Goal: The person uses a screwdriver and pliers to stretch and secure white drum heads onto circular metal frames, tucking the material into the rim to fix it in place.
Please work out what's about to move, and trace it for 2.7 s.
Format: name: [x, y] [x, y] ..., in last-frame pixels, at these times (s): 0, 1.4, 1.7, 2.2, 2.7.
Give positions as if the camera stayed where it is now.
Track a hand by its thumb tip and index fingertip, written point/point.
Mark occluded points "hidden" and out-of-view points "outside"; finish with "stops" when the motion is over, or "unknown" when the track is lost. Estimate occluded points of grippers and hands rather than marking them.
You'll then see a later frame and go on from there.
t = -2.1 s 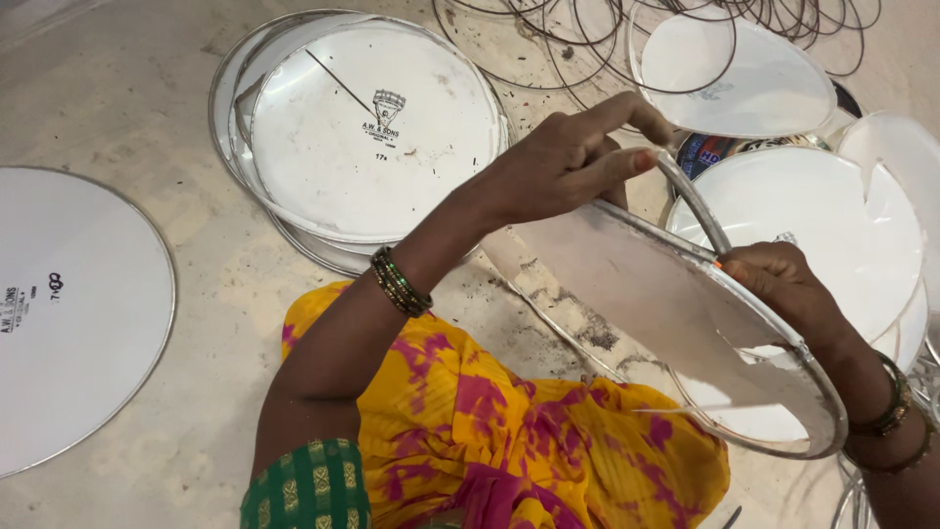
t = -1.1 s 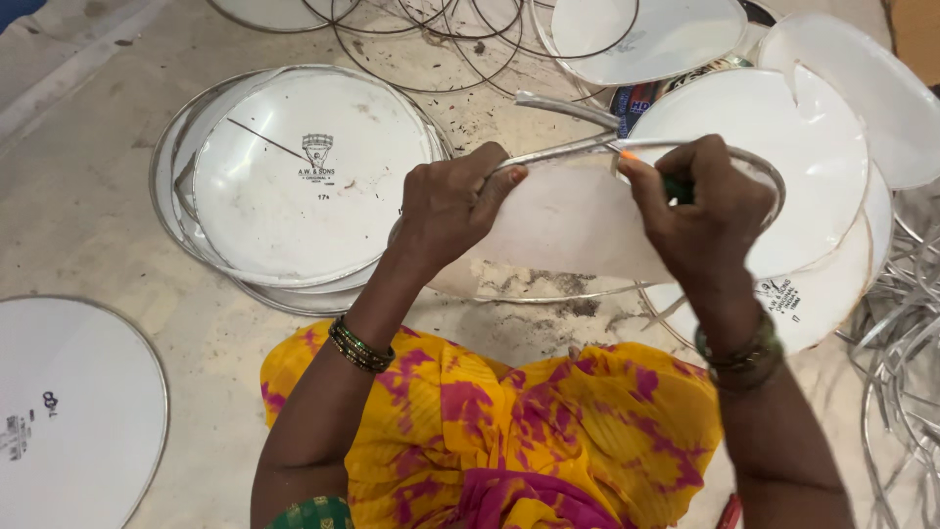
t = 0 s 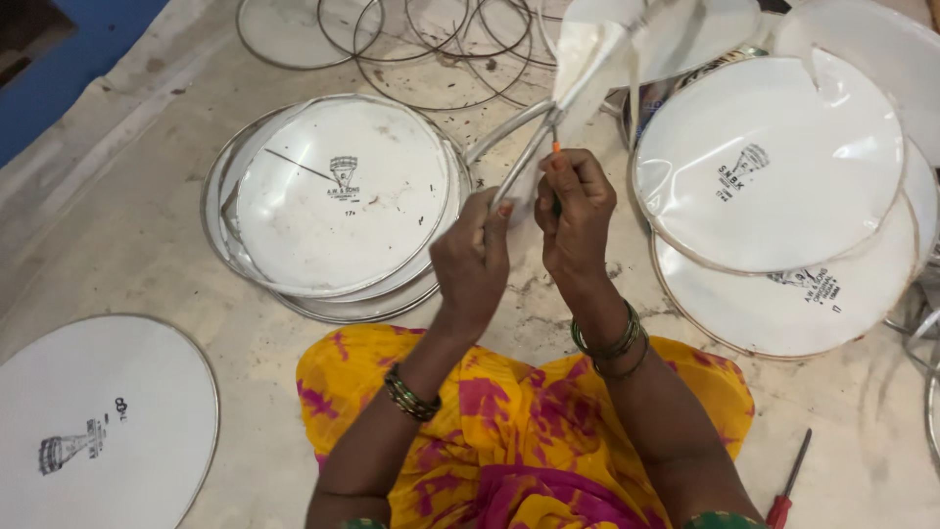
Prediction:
torn white drum head with metal rim: [566, 103] [545, 218] [521, 238] [499, 227] [479, 217]
green and orange screwdriver: [557, 169] [545, 345] [691, 338] [715, 424] [694, 443]
left hand: [502, 205]/[500, 195] [577, 149]/[558, 125] [525, 170]/[523, 154] unknown
right hand: [560, 159]/[549, 170] [521, 348]/[542, 325] [688, 346]/[685, 349] [712, 421]/[719, 411] [624, 494]/[641, 473]

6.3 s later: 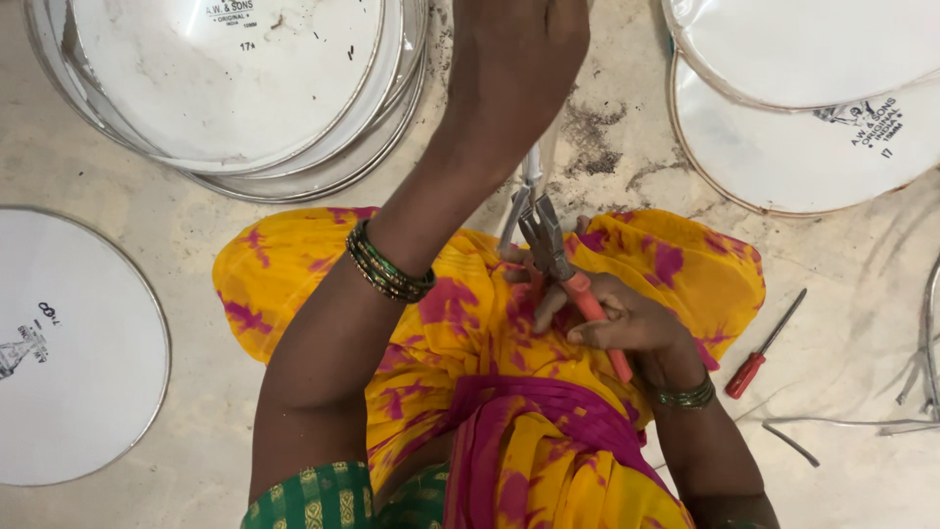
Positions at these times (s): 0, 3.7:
torn white drum head with metal rim: [532, 125] outside
red-handled pliers: [570, 279] [556, 218]
left hand: outside/[560, 8] outside
right hand: [574, 345]/[544, 333] [554, 241]/[520, 192]

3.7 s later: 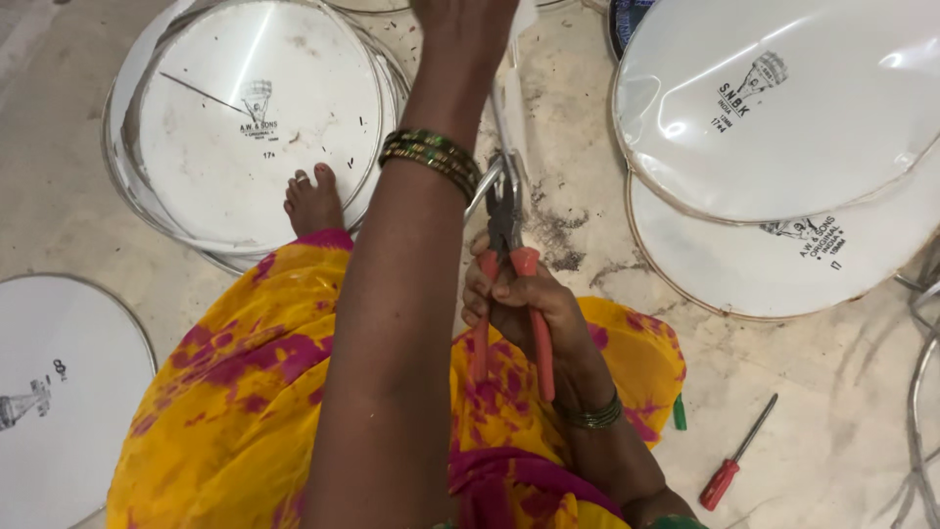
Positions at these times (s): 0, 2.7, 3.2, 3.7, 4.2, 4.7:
torn white drum head with metal rim: [508, 59] hidden hidden [509, 40] [526, 42] [521, 59]
red-handled pliers: [508, 269] [484, 251] [513, 258] [509, 279] [502, 262] [514, 233]
right hand: [504, 288]/[480, 247] [469, 271]/[455, 248] [499, 283]/[481, 259] [492, 301]/[477, 276] [484, 285]/[469, 258] [500, 252]/[476, 210]

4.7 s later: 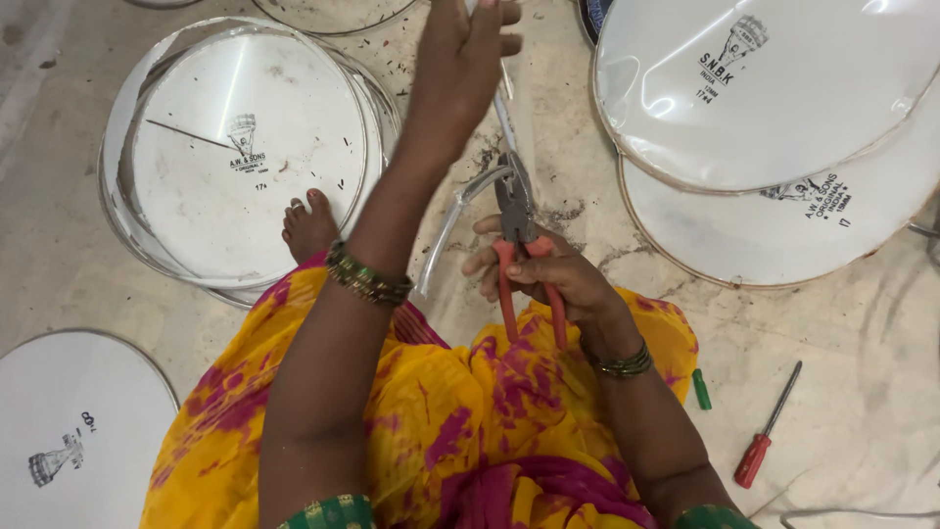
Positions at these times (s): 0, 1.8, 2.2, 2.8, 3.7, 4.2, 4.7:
torn white drum head with metal rim: [501, 73] hidden hidden [521, 31] [612, 102] [558, 66] [499, 27]
red-handled pliers: [521, 247] [501, 281] [509, 258] [519, 213] [530, 188] [537, 228] [496, 251]
right hand: [509, 269]/[480, 229] [489, 309]/[478, 293] [499, 285]/[484, 275] [501, 239]/[478, 197] [519, 194]/[500, 182] [522, 244]/[501, 226] [481, 276]/[465, 254]

